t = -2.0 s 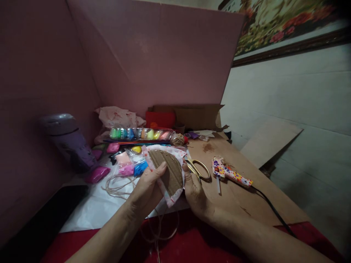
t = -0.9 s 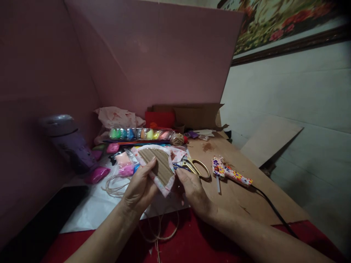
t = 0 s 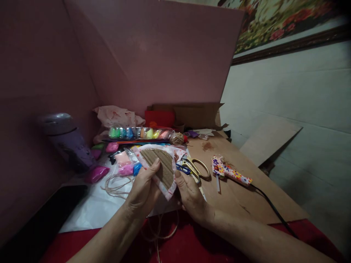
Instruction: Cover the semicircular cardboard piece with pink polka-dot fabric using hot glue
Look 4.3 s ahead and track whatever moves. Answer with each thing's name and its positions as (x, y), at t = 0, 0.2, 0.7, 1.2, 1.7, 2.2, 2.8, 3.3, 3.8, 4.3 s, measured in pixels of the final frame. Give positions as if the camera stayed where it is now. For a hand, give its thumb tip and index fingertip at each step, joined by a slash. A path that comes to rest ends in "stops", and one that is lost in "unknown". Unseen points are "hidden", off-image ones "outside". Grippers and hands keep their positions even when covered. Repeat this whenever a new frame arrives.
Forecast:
semicircular cardboard piece covered in pink polka-dot fabric: (160, 169) (161, 170) (162, 169) (164, 167) (164, 167) (165, 167) (161, 168) (166, 170) (166, 172) (167, 175)
left hand: (162, 161)/(165, 155) (165, 162)/(166, 156) (165, 161)/(169, 156) (167, 162)/(171, 155) (173, 166)/(174, 159) (170, 165)/(174, 159) (166, 161)/(171, 155) (169, 166)/(175, 158) (170, 166)/(177, 157) (173, 168)/(179, 158)
right hand: (175, 172)/(171, 185) (173, 174)/(175, 189) (177, 168)/(174, 185) (186, 160)/(184, 171) (181, 167)/(182, 173) (181, 169)/(181, 171) (180, 169)/(177, 172) (182, 162)/(183, 177) (183, 165)/(182, 185) (181, 168)/(182, 185)

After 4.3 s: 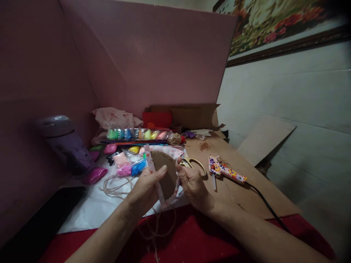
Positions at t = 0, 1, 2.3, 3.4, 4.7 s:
left hand: (169, 167)/(175, 157) (165, 163)/(169, 154) (168, 166)/(169, 165) (171, 168)/(170, 165) (165, 162)/(164, 161)
right hand: (177, 167)/(179, 184) (177, 169)/(179, 185) (179, 164)/(176, 170) (174, 166)/(177, 175) (175, 168)/(177, 178)

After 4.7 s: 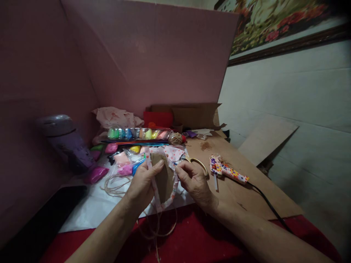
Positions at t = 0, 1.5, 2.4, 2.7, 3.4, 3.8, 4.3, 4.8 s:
left hand: (166, 162)/(165, 160) (164, 162)/(162, 160) (170, 166)/(169, 166) (169, 165)/(167, 165) (166, 163)/(165, 160) (168, 164)/(166, 162) (173, 166)/(172, 163) (167, 164)/(167, 162)
right hand: (176, 168)/(178, 178) (175, 180)/(169, 178) (180, 173)/(177, 174) (176, 176)/(172, 176) (176, 166)/(179, 176) (174, 172)/(178, 179) (177, 165)/(179, 175) (179, 165)/(178, 177)

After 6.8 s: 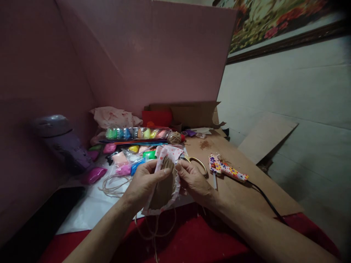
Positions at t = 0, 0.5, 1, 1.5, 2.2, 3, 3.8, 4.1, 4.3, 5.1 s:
semicircular cardboard piece covered in pink polka-dot fabric: (163, 183) (163, 185) (164, 188) (163, 185) (165, 184) (166, 187) (162, 186) (164, 190) (163, 191) (169, 204)
floral-patterned hot glue gun: (222, 167) (222, 167) (222, 167) (222, 167) (222, 167) (222, 167) (222, 167) (222, 167) (221, 165) (212, 175)
left hand: (171, 170)/(174, 166) (172, 172)/(174, 170) (173, 170)/(175, 170) (170, 166)/(170, 166) (173, 171)/(171, 167) (177, 174)/(175, 169) (172, 170)/(171, 168) (172, 171)/(172, 168) (173, 172)/(173, 168) (185, 188)/(189, 189)
right hand: (176, 164)/(177, 174) (175, 168)/(178, 179) (176, 170)/(177, 178) (172, 171)/(177, 180) (180, 162)/(177, 166) (178, 163)/(180, 171) (216, 151)/(211, 154) (224, 174)/(220, 164) (225, 168)/(217, 161) (210, 194)/(221, 204)

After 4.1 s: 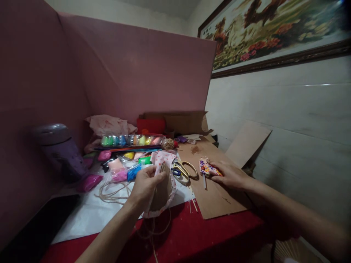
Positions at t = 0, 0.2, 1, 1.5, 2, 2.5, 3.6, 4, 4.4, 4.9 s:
semicircular cardboard piece covered in pink polka-dot fabric: (161, 190) (161, 191) (166, 201) stops
floral-patterned hot glue gun: (211, 169) (209, 167) (201, 173) (200, 173) (201, 174) (201, 175) (205, 177) (207, 179) (203, 175) (207, 181)
left hand: (168, 173)/(167, 170) (169, 173)/(168, 170) (179, 186)/(183, 187) (178, 187)/(183, 188) (179, 187)/(183, 187) (179, 186)/(183, 187) (181, 184)/(184, 186) (181, 184)/(184, 184) (180, 187)/(184, 189) (180, 184)/(184, 184)
right hand: (212, 175)/(209, 167) (212, 170)/(206, 164) (199, 188)/(208, 196) (199, 187)/(209, 196) (196, 187)/(209, 197) (196, 187)/(213, 197) (202, 189)/(213, 201) (203, 191)/(213, 202) (199, 188)/(215, 202) (203, 192)/(205, 203)

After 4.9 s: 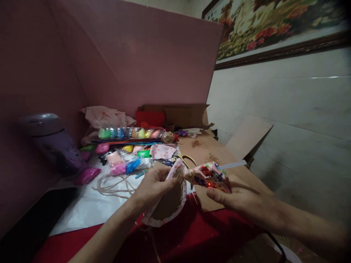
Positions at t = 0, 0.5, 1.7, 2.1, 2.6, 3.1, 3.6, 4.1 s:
floral-patterned hot glue gun: (211, 176) (211, 177) (210, 168) (210, 168) (209, 169) (211, 175) stops
left hand: (181, 179)/(184, 178) (181, 179)/(183, 178) (180, 183)/(182, 184) (181, 184)/(183, 185) (180, 184)/(183, 186) (183, 179)/(185, 180) stops
right hand: (205, 188)/(207, 198) (204, 189)/(200, 197) (204, 179)/(220, 192) (203, 182)/(218, 197) (201, 180)/(212, 194) (206, 188)/(206, 196) (207, 191)/(209, 198) (205, 187)/(206, 196)

